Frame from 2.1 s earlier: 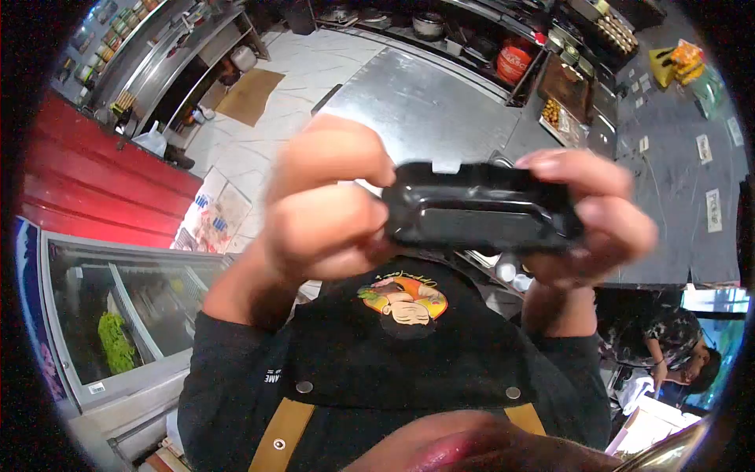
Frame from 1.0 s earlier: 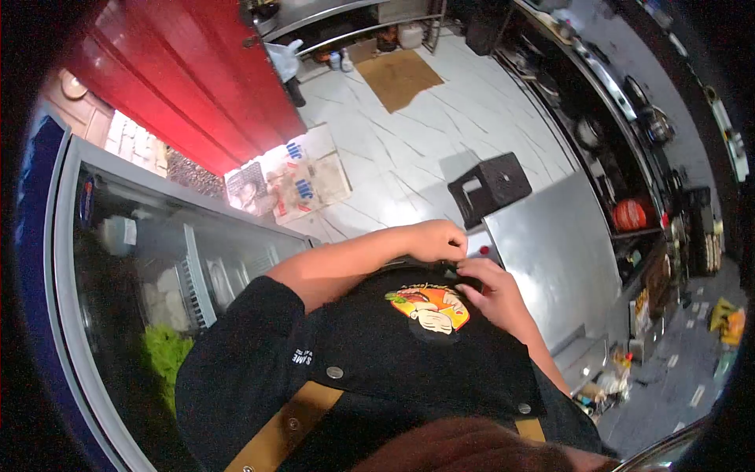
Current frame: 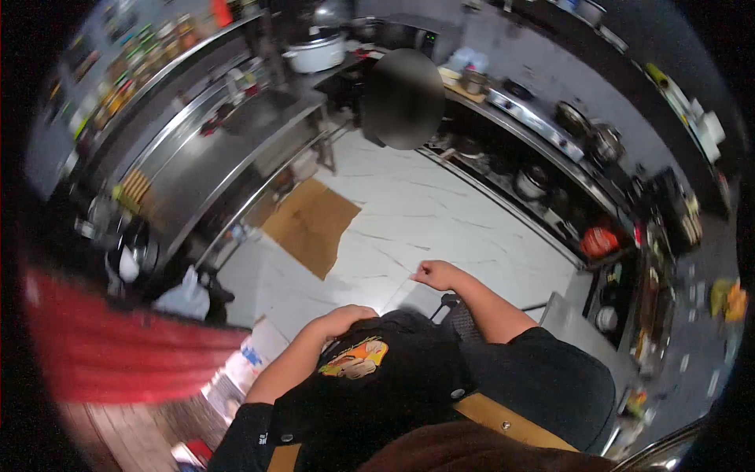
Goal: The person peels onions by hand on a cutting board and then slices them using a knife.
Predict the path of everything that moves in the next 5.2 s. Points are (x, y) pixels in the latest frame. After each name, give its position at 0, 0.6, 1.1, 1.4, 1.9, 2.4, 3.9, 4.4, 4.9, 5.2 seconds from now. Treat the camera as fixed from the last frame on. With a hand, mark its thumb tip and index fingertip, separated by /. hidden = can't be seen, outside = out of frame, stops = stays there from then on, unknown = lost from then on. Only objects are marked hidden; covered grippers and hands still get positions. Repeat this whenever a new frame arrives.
left hand: (373, 321)/(376, 324) (411, 222)/(413, 231) (402, 191)/(397, 194) (444, 171)/(443, 173) (554, 160)/(551, 162) (539, 176)/(533, 178) (520, 164)/(522, 170) (538, 174)/(537, 177) (568, 209)/(566, 211) (617, 224)/(616, 225)
right hand: (411, 277)/(420, 274) (441, 340)/(440, 339) (546, 231)/(543, 237) (544, 242)/(542, 248) (560, 271)/(549, 273) (615, 297)/(609, 303) (590, 245)/(586, 246) (653, 138)/(653, 133) (695, 193)/(692, 192) (706, 229)/(705, 230)

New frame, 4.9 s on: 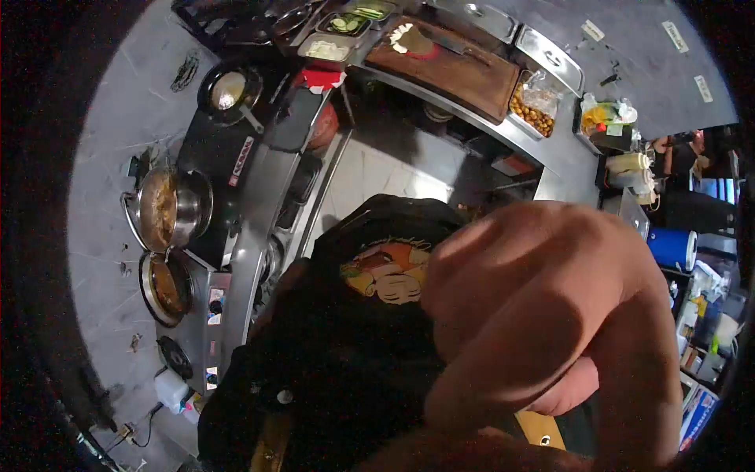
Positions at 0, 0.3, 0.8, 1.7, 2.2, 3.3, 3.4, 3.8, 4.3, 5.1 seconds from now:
left hand: (311, 274)/(312, 272) (333, 211)/(334, 208) unknown
right hand: (505, 450)/(456, 438) (686, 227)/(675, 217) (678, 131)/(671, 106) (537, 202)/(537, 199) (659, 61)/(660, 48) (503, 148)/(500, 153) (498, 162)/(496, 168) (510, 142)/(506, 154) (486, 182)/(482, 186) (518, 236)/(511, 243)

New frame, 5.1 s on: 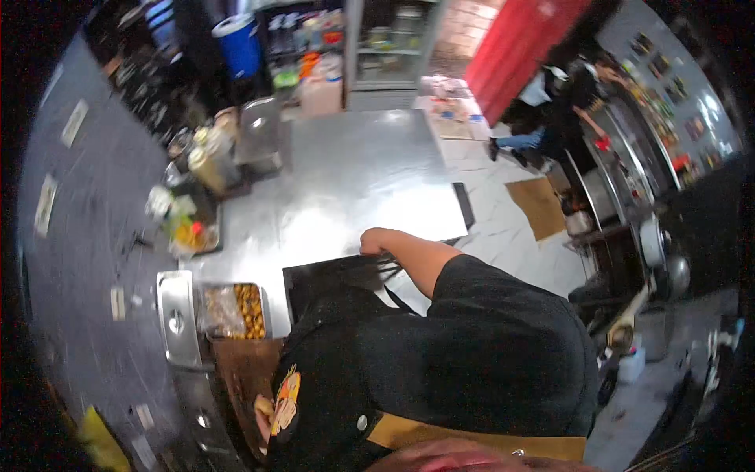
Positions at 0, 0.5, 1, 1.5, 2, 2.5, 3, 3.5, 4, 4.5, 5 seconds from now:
small yellow onion: (262, 405) (253, 377) (316, 354) (412, 332) (422, 346) (410, 355) (417, 342) (413, 348) (415, 348) (422, 347) (429, 341)
small yellow onion: hidden (254, 396) (332, 378) (409, 351) (423, 366) (410, 373) (415, 360) (413, 367) (418, 367) (425, 364) (433, 358)
left hand: (247, 404)/(250, 394) (250, 373)/(257, 363) (314, 340)/(322, 339) (415, 325)/(418, 329) (426, 341)/(425, 337) (407, 351)/(412, 343) (415, 339)/(418, 329) (411, 343)/(413, 334) (421, 348)/(414, 333) (428, 349)/(419, 331) (438, 347)/(426, 326)
right hand: (362, 252)/(370, 253) (457, 373)/(464, 376) (475, 336)/(476, 340) (534, 328)/(531, 333) (519, 310)/(518, 315) (519, 307)/(518, 313) (515, 306)/(514, 308) (518, 312)/(521, 317) (516, 308)/(517, 313) (520, 314)/(522, 320) (489, 324)/(475, 323)

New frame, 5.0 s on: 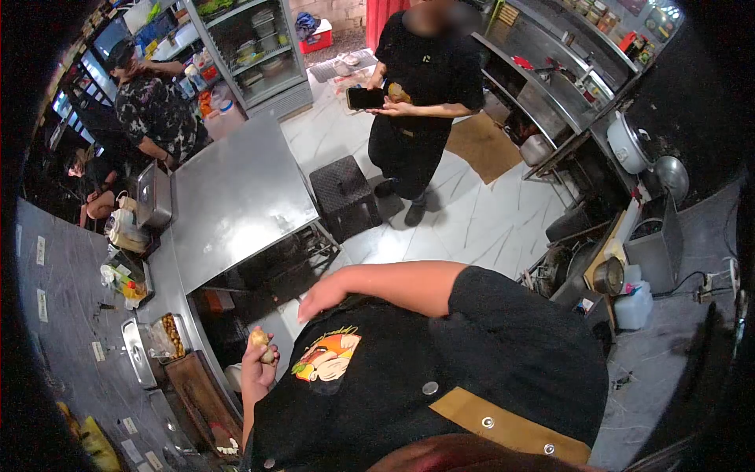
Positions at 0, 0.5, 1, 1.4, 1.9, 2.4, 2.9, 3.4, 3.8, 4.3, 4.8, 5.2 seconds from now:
smartphone: hidden hidden hidden hidden (286, 334) (298, 295) (339, 194) (325, 183) (325, 182) (329, 182) (326, 195) (266, 332)
small yellow onion: (258, 339) (274, 339) hidden hidden hidden hidden (302, 322) (301, 329) (301, 332) (301, 331) (283, 331) (275, 333)
small yellow onion: (268, 355) (283, 357) hidden hidden hidden hidden hidden hidden hidden hidden (286, 352) hidden
left hand: (264, 344)/(259, 324) (286, 345)/(280, 325) (312, 319)/(309, 297) (315, 314)/(311, 292) (315, 316)/(310, 293) (315, 320)/(311, 301) (315, 326)/(309, 311) (313, 332)/(305, 316) (313, 336)/(306, 320) (312, 335)/(306, 319) (281, 330)/(282, 316) (292, 344)/(292, 322)
right hand: (304, 317)/(308, 314) (299, 340)/(295, 343) (312, 320)/(313, 312) (305, 319)/(305, 313) (285, 324)/(273, 313) (299, 297)/(286, 293) (351, 166)/(318, 184) (339, 152)/(302, 167) (340, 153)/(303, 169) (345, 154)/(309, 166) (330, 180)/(305, 189) (281, 339)/(266, 322)

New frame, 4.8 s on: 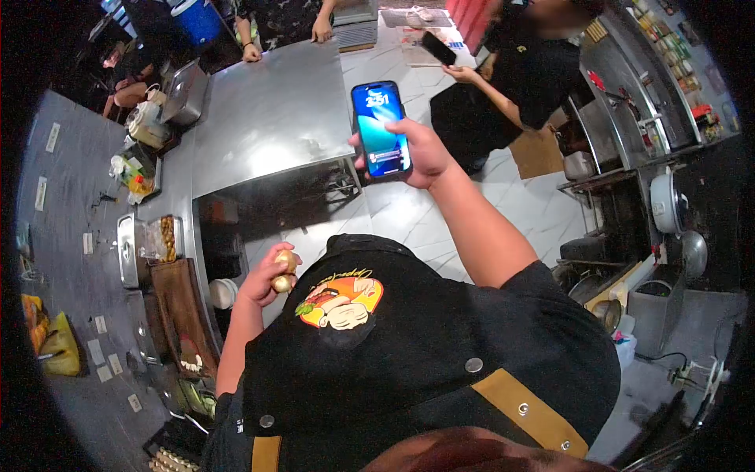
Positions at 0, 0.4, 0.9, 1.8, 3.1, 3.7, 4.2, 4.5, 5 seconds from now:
smartphone: (381, 131) (271, 259) hidden hidden hidden hidden hidden hidden hidden
small yellow onion: (285, 261) (277, 261) (266, 261) (178, 290) (185, 330) (180, 312) (179, 302) (175, 299) (174, 295)
small yellow onion: (282, 283) hidden hidden (181, 305) hidden (181, 320) (180, 311) hidden hidden
kitchen knife: hidden hidden hidden hidden (191, 317) (191, 317) (195, 259) (204, 255) (198, 282)
left hand: (284, 259)/(289, 245) (291, 276)/(298, 254) (271, 277)/(275, 252) (181, 288)/(183, 280) (189, 330)/(181, 326) (185, 313)/(175, 305) (182, 306)/(173, 296) (178, 299)/(170, 291) (177, 297)/(170, 291)
right hand: (392, 117)/(360, 118) (286, 271)/(275, 248) (298, 281)/(292, 273) (245, 281)/(253, 273) (163, 306)/(162, 307) (167, 294)/(164, 295) (186, 263)/(183, 255) (189, 273)/(190, 267) (184, 292)/(186, 286)

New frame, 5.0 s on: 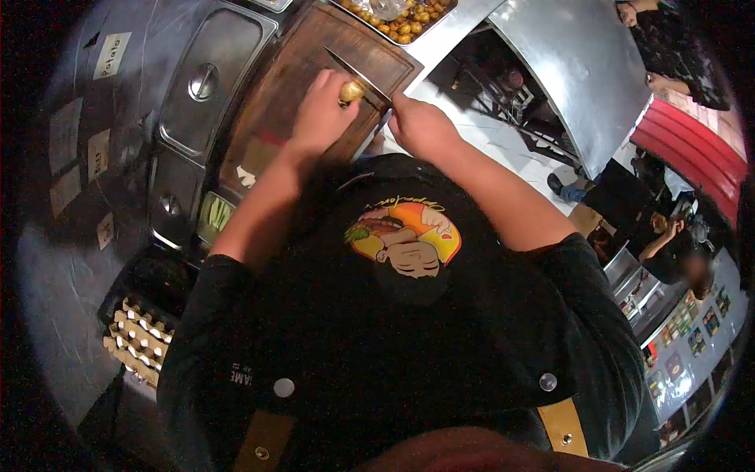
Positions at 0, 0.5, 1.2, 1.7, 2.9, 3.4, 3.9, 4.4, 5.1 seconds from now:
small yellow onion: (350, 91) (350, 91) (349, 93) (346, 96) (348, 90) (348, 90) (348, 90) (349, 90) (290, 101)
kitchen knife: (367, 83) (369, 86) (355, 76) (381, 99) (375, 93) (374, 93) (373, 91) (354, 77) (379, 93)
left hand: (356, 98)/(348, 79) (355, 96)/(350, 77) (356, 96)/(351, 78) (350, 104)/(346, 80) (357, 96)/(348, 77) (357, 96)/(347, 78) (357, 95)/(346, 78) (358, 97)/(347, 81) (300, 105)/(283, 88)
right hand: (396, 116)/(403, 109) (395, 121)/(403, 111) (383, 111)/(391, 102) (412, 127)/(415, 118) (397, 128)/(407, 120) (397, 127)/(407, 119) (401, 124)/(408, 118) (381, 109)/(388, 101) (407, 117)/(413, 113)

